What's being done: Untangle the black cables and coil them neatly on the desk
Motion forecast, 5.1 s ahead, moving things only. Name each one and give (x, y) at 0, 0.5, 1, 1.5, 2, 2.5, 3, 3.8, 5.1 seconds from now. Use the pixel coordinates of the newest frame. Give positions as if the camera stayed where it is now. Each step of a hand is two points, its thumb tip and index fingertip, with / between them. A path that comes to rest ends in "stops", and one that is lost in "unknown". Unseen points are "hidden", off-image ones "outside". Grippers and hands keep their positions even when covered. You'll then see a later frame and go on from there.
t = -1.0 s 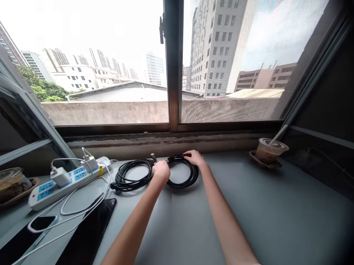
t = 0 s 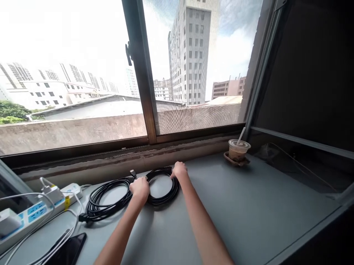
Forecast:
black cable: (161, 185) (162, 187) (158, 190) (158, 194) stops
left hand: (146, 182)/(145, 186) (148, 178)/(144, 184) (142, 172)/(137, 176) (151, 201)/(145, 186) (123, 208)/(128, 206) (125, 208)/(130, 208) (129, 207)/(134, 207) (135, 207)/(138, 207) (130, 204)/(133, 203)
right hand: (170, 169)/(174, 169) (171, 175)/(175, 175) (172, 173)/(176, 172) (179, 180)/(180, 177) (185, 190)/(187, 189) (185, 191)/(188, 192) (187, 188)/(188, 189) (190, 196)/(186, 193) (138, 195)/(133, 194)

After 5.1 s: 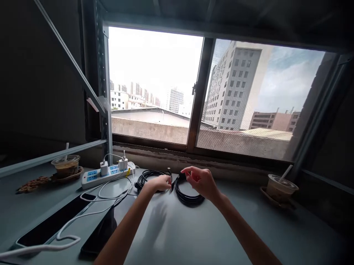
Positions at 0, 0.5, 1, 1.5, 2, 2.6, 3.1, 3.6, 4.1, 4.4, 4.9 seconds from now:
black cable: (149, 178) (156, 181) (156, 178) (156, 176) (161, 157) (160, 150) (164, 144) (185, 141) (181, 141) (184, 149) (193, 145)
left hand: (171, 186)/(172, 187) (165, 189)/(162, 185) unknown
right hand: (188, 177)/(183, 176) (206, 138)/(203, 136) (232, 135)/(228, 134) (217, 141)/(212, 138) (161, 182)/(173, 189) (177, 151)/(169, 159) (182, 150)/(182, 141) (222, 139)/(225, 127) (223, 136)/(212, 131) (232, 139)/(222, 133) (246, 139)/(243, 133)

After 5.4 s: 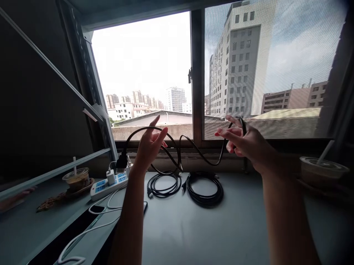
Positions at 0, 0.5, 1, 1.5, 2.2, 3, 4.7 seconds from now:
black cable: (181, 146) (170, 149) (185, 150) (189, 149) (173, 154) (175, 151) (215, 157)
left hand: (169, 130)/(161, 116) (167, 124)/(172, 121) (161, 133)/(157, 130) (169, 137)/(174, 144) (169, 126)/(171, 120) (151, 114)/(157, 114) (153, 126)/(167, 132)
right hand: (216, 131)/(225, 117) (178, 154)/(195, 126) (221, 117)/(222, 105) (234, 113)/(229, 100) (182, 146)/(191, 129) (190, 138)/(187, 132) (308, 105)/(306, 105)

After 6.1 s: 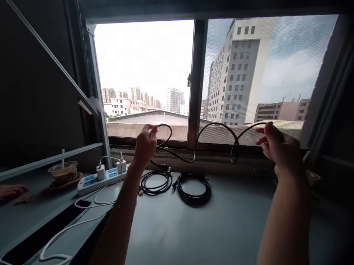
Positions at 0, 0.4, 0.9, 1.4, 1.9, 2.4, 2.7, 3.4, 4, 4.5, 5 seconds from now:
black cable: (198, 141) (196, 135) (192, 140) (197, 146) (210, 150) (206, 160) (191, 156) (183, 156) (192, 144) (185, 132) (186, 127)
left hand: (158, 126)/(158, 133) (146, 122)/(146, 127) (167, 127)/(168, 131) (170, 129)/(173, 132) (152, 124)/(155, 133) (188, 171)/(169, 158) (186, 155)/(180, 131) (176, 140)/(174, 151) (181, 136)/(168, 152) (171, 133)/(162, 151) (171, 127)/(168, 139)

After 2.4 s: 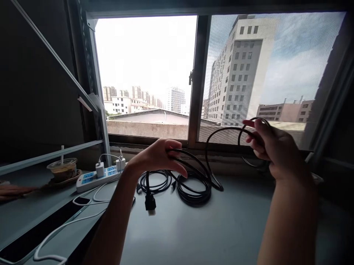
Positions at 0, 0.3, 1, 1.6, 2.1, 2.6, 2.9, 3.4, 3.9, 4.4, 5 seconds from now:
black cable: (207, 159) (191, 154) (184, 154) (193, 143) (186, 130) (187, 125) (187, 134) (178, 140) (177, 146) (186, 161) (194, 153)
left hand: (188, 170)/(169, 156) (186, 153)/(181, 129) (176, 138)/(174, 150) (181, 134)/(168, 150) (172, 131)/(162, 148) (172, 124)/(168, 136) (175, 130)/(166, 121) (167, 129)/(155, 141) (163, 130)/(157, 146) (181, 142)/(174, 149) (193, 144)/(191, 146)
right hand: (253, 120)/(244, 122) (217, 128)/(204, 131) (189, 150)/(187, 143) (204, 129)/(200, 127) (195, 137)/(191, 141) (208, 126)/(203, 132) (207, 130)/(203, 132) (189, 137)/(191, 145) (189, 137)/(197, 163) (190, 135)/(183, 128) (204, 132)/(203, 130)

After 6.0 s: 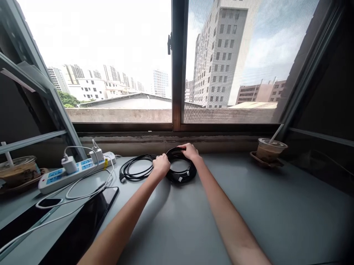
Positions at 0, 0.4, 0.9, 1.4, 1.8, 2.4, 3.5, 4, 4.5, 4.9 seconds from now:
black cable: (180, 163) (181, 165) (181, 163) (182, 167) stops
left hand: (166, 160)/(165, 160) (178, 163)/(175, 152) (169, 166)/(173, 147) (171, 168)/(174, 152) (174, 168)/(173, 154) (179, 167)/(175, 156) (167, 160)/(168, 155) (156, 166)/(152, 167) stops
right hand: (181, 151)/(179, 147) (180, 152)/(180, 149) (182, 149)/(177, 144) (182, 157)/(179, 153) (181, 157)/(179, 154) (178, 156)/(180, 153) (200, 162)/(198, 164) (201, 165)/(200, 167) stops

